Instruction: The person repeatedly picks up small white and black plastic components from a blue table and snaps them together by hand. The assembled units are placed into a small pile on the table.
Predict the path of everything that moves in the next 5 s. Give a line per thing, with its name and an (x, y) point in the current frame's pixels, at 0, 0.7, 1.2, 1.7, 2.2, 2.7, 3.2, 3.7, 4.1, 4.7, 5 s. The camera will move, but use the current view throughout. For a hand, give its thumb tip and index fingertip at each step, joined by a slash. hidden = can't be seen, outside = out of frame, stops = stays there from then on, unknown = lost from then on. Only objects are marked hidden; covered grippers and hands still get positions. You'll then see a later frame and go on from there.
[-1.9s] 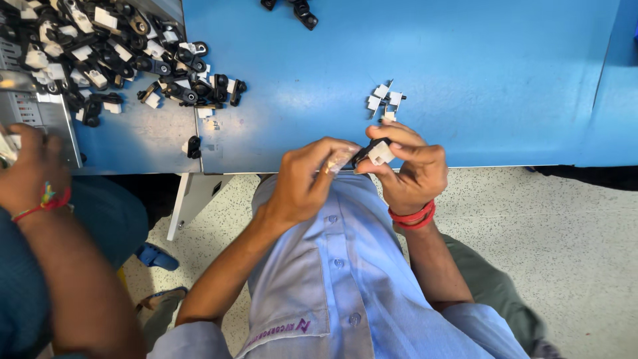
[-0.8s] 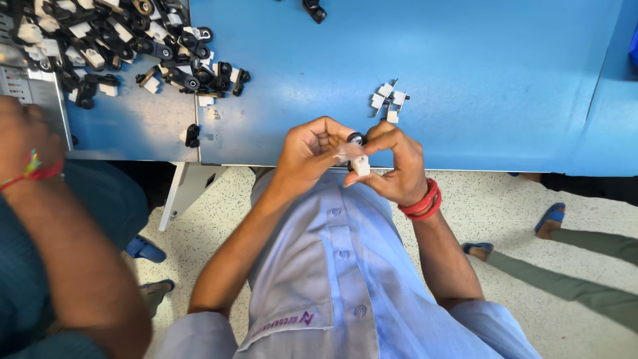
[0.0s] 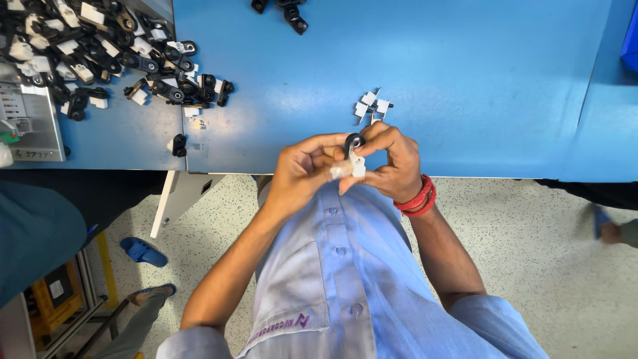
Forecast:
black oblong plastic link: (353, 146) (337, 135) (296, 162) hidden hidden hidden hidden hidden hidden hidden hidden
white plastic block with metal tab: (358, 166) (347, 151) (310, 159) hidden hidden hidden hidden hidden hidden hidden hidden
black oblong plastic link: (296, 20) (296, 20) (296, 20) (296, 20) (296, 20) (336, 116) (333, 171) (360, 122) (376, 128) (364, 127) (371, 121)
white plastic block with metal tab: (376, 122) (376, 122) (376, 122) (373, 114) (379, 118) (349, 118) (356, 169) (367, 127) (381, 140) (373, 136) (387, 131)
left hand: (343, 167)/(349, 137) (328, 105)/(338, 125) (294, 163)/(306, 151) (207, 74)/(203, 51) (297, 28)/(271, 9) (325, 127)/(325, 111) (326, 155)/(337, 157) (346, 142)/(347, 129) (362, 140)/(366, 138) (347, 132)/(350, 132) (343, 131)/(351, 127)
right hand: (341, 183)/(363, 150) (336, 164)/(352, 139) (350, 162)/(357, 129) (360, 120)/(375, 98) (378, 125)/(379, 109) (346, 124)/(351, 107) (354, 164)/(352, 160) (366, 131)/(371, 111) (368, 152)/(390, 129) (357, 141)/(382, 127) (369, 131)/(394, 122)

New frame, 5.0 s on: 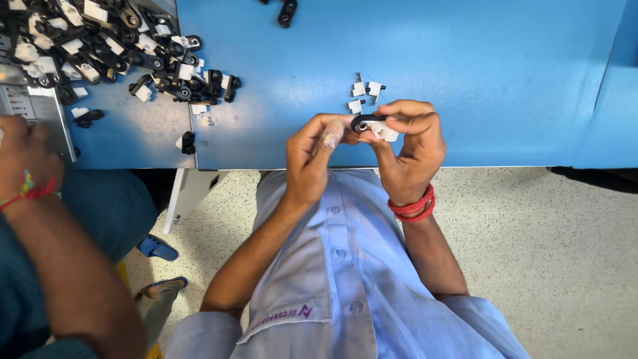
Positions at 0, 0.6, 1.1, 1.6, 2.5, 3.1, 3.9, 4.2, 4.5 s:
black oblong plastic link: (366, 122) (332, 141) (339, 129) (335, 115) hidden hidden hidden hidden hidden
white plastic block with metal tab: (385, 131) (339, 156) (343, 149) (349, 122) hidden hidden hidden hidden hidden
black oblong plastic link: (287, 13) (287, 13) (287, 13) (287, 13) (287, 13) (357, 94) (359, 152) (347, 118) (361, 123)
white plastic block with metal tab: (374, 89) (374, 89) (374, 89) (374, 89) (377, 115) (407, 111) (361, 147) (358, 122) (365, 136)
left hand: (342, 130)/(351, 125) (317, 120)/(325, 133) (329, 145)/(337, 125) (316, 122)/(327, 101) (283, 59)/(263, 34) (327, 117)/(323, 94) (344, 150)/(342, 141) (346, 136)/(340, 118) (348, 138)/(356, 132)
right hand: (367, 131)/(394, 122) (339, 162)/(339, 140) (336, 152)/(350, 130) (355, 128)/(349, 103) (374, 119)/(384, 100) (402, 118)/(406, 105) (366, 146)/(356, 132) (356, 131)/(360, 107) (355, 149)/(370, 127)

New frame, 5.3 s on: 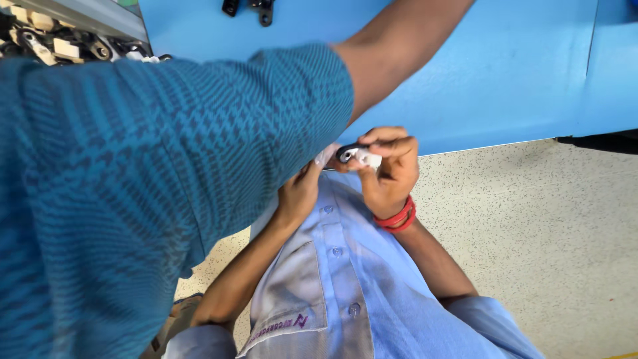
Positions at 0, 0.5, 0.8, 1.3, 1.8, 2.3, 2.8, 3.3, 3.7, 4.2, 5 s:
black oblong plastic link: (350, 153) (343, 165) (347, 162) (310, 171) (255, 194) (256, 158) hidden hidden hidden hidden hidden
white plastic block with metal tab: (370, 159) (349, 182) (352, 181) (315, 187) (290, 169) (269, 154) hidden hidden hidden hidden hidden
white plastic block with metal tab: (329, 114) (329, 114) (329, 114) (329, 114) (329, 114) (329, 114) (329, 114) (315, 110) (311, 115) (299, 114) (298, 159)
black oblong plastic link: hidden hidden hidden hidden hidden hidden hidden hidden hidden (228, 69) (290, 162)
black oblong plastic link: hidden hidden hidden hidden hidden hidden hidden hidden hidden (206, 57) (172, 65)
black oblong link with metal ring: hidden hidden hidden hidden hidden hidden hidden hidden hidden (229, 87) (192, 89)
left hand: (326, 156)/(339, 151) (327, 155)/(331, 160) (337, 168)/(342, 156) (296, 174)/(303, 157) (259, 217)/(249, 191) (268, 171)/(259, 161) (101, 108)/(73, 88) (235, 19)/outside (218, 48)/(215, 28) (220, 78)/(214, 52) (283, 144)/(305, 154)
right hand: (353, 154)/(378, 146) (341, 192)/(348, 170) (343, 189)/(355, 166) (311, 192)/(317, 170) (302, 197)/(285, 190) (279, 160)/(257, 140) (281, 128)/(277, 102) (315, 111)/(310, 99) (311, 117)/(304, 106) (301, 116)/(297, 101) (301, 155)/(292, 151)

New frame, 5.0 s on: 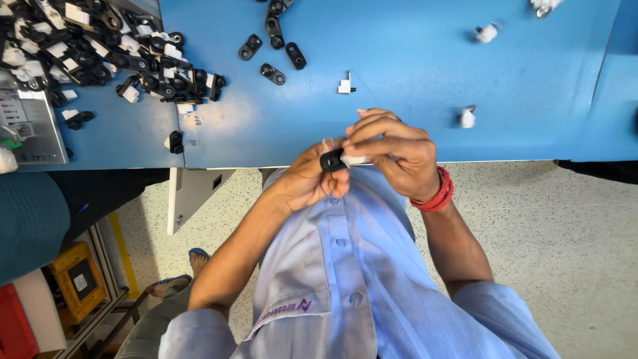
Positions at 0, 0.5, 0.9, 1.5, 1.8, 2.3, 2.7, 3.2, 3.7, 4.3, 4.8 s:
white plastic block with metal tab: (355, 159) (352, 130) (355, 153) (356, 146) (347, 151) (357, 142) (344, 163) (342, 171) (340, 153) hidden hidden
black oblong plastic link: (333, 160) (343, 128) (349, 144) (346, 137) (338, 154) (341, 134) (338, 139) (344, 145) (344, 131) hidden hidden
black oblong plastic link: (250, 47) (250, 47) (250, 47) (250, 47) (250, 47) (250, 47) (250, 47) (250, 47) (250, 47) (250, 47) (214, 90)
white plastic block with metal tab: (467, 119) (467, 119) (467, 119) (467, 119) (467, 119) (467, 119) (467, 119) (467, 119) (467, 119) (462, 120) (328, 141)
left hand: (328, 141)/(348, 153) (335, 145)/(330, 141) (345, 156)/(351, 154) (330, 142)/(334, 143) (341, 139)/(334, 146) (319, 130)/(332, 133) (333, 139)/(336, 134) (333, 148)/(339, 137) (323, 143)/(331, 121) (159, 88)/(117, 52) (269, 79)/(266, 55)
right hand: (356, 154)/(351, 149) (354, 135)/(358, 113) (348, 156)/(366, 140) (352, 146)/(362, 132) (342, 158)/(358, 117) (345, 141)/(363, 132) (334, 173)/(347, 149) (334, 182)/(350, 156) (330, 164)/(352, 137) (459, 119)/(483, 110) (347, 133)/(348, 115)

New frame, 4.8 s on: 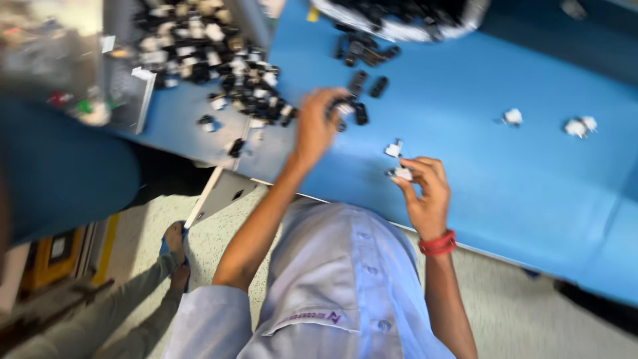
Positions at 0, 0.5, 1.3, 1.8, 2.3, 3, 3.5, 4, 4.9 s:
black oblong plastic link: (339, 104) (376, 167) (413, 199) (412, 184) (451, 181) (428, 184) (411, 182) (419, 172) (370, 102)
white plastic block with metal tab: (402, 174) (398, 166) (408, 193) (414, 196) (440, 194) (423, 205) (406, 205) (411, 192) (349, 106)
left hand: (340, 113)/(346, 94) (377, 185)/(381, 162) (384, 197)/(380, 190) (382, 208)/(386, 186) (382, 198)/(392, 195) (399, 199)/(400, 190) (391, 186)/(397, 184) (387, 183)/(399, 173) (321, 124)/(321, 107)
right hand: (395, 178)/(402, 163) (399, 172)/(405, 157) (403, 199)/(404, 193) (395, 221)/(410, 189) (404, 203)/(434, 197) (392, 226)/(418, 206) (381, 220)/(409, 199) (384, 204)/(414, 186) (393, 189)/(404, 163)

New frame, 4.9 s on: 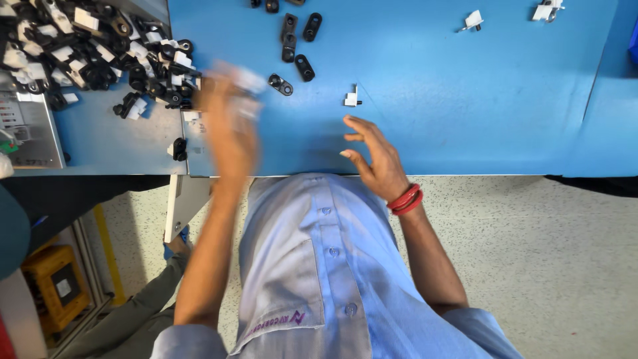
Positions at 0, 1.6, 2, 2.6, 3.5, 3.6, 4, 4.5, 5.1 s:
black oblong plastic link: (304, 68) (304, 68) (344, 26) (356, 98) (405, 172) (395, 156) (364, 122) (318, 133) (335, 169)
white plastic block with metal tab: hidden hidden (401, 102) (371, 107) (380, 153) (378, 145) (361, 139) (351, 153) (356, 178)
left hand: (248, 101)/(240, 81) (371, 69)/(364, 42) (335, 63)/(332, 35) (340, 114)/(353, 94) (358, 158)/(356, 137) (352, 154)/(353, 136) (323, 151)/(333, 137) (313, 136)/(324, 139) (327, 146)/(334, 156)
right hand: (344, 151)/(348, 120) outside (403, 103)/(398, 84) (366, 114)/(378, 93) (376, 162)/(380, 134) (371, 157)/(380, 133) (347, 149)/(378, 134) (339, 146)/(364, 141) (340, 197)/(352, 163)

